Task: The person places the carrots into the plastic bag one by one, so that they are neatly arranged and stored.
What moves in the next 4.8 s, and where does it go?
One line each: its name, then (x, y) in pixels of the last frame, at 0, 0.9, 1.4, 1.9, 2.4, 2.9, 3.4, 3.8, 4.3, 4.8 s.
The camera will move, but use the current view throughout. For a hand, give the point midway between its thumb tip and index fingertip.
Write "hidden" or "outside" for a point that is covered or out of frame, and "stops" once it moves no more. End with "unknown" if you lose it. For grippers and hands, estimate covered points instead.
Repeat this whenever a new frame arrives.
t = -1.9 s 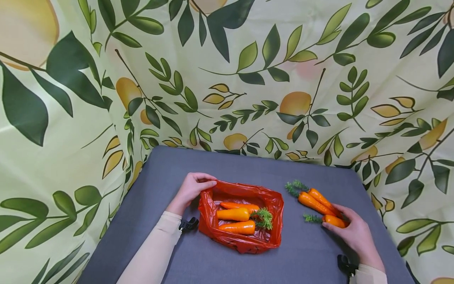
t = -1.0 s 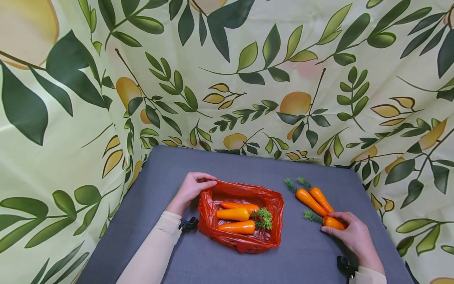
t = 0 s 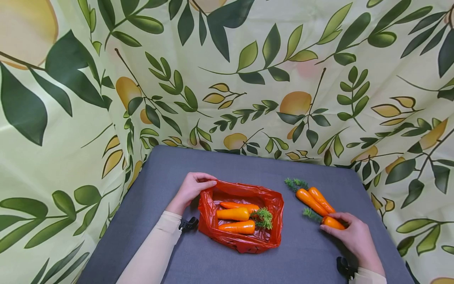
orange carrot with green top: (334, 223) (331, 212) (326, 204) (312, 196) (287, 190) (265, 192) (251, 195) (246, 200) (243, 202) (241, 204)
right hand: (329, 225) (325, 211) (319, 203) (305, 195) (279, 191) (256, 193) (242, 197) (237, 203) (234, 205) (233, 206)

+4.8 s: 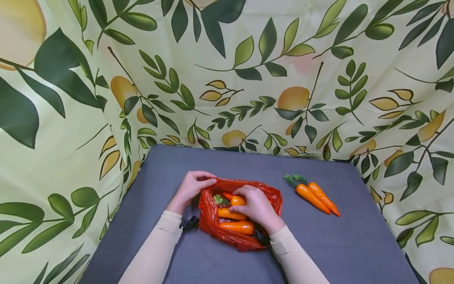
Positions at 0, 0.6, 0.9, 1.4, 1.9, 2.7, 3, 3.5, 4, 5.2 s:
orange carrot with green top: (312, 198) (312, 198) (312, 198) (312, 198) (312, 198) (312, 198) (312, 198) (312, 198) (312, 198) (310, 186)
right hand: (233, 204) (231, 203) (231, 201) (237, 195) (258, 186) (295, 182) (303, 183) (306, 188) (303, 190) (307, 190)

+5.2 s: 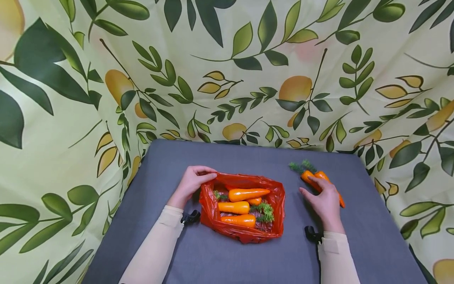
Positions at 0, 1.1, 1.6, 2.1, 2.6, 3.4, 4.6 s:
orange carrot with green top: (313, 183) (311, 185) (313, 180) (313, 177) (303, 176) (270, 173) (246, 190)
right hand: (310, 184) (315, 187) (318, 182) (317, 177) (305, 175) (272, 174) (246, 193)

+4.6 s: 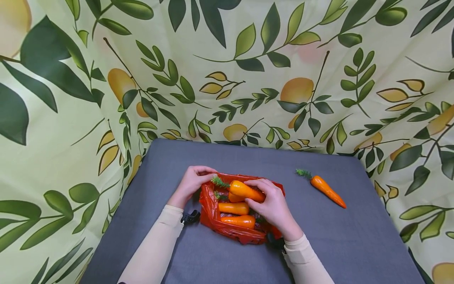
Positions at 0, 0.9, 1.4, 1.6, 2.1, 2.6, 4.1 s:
orange carrot with green top: (247, 191) (241, 202) (241, 201) (242, 202) (243, 208) stops
right hand: (247, 193) (241, 204) (241, 203) (242, 202) (250, 196) (272, 186) (312, 182)

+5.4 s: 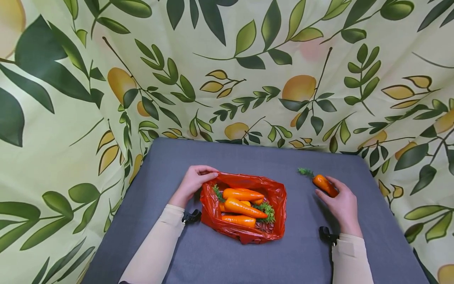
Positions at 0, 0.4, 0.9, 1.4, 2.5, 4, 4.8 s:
orange carrot with green top: (327, 188) (325, 188) (325, 189) (326, 184) (317, 180) (289, 179) (272, 182)
right hand: (327, 185) (328, 188) (330, 191) (330, 185) (321, 180) (292, 179) (274, 183)

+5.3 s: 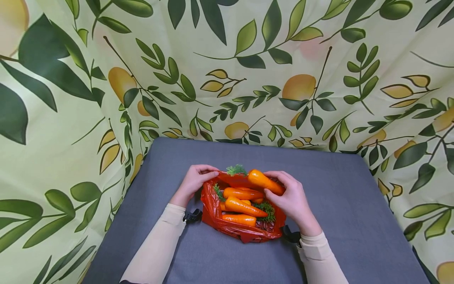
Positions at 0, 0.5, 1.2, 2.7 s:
orange carrot with green top: (265, 182) (255, 186) (248, 190) (252, 191)
right hand: (267, 184) (257, 187) (249, 191) (254, 190)

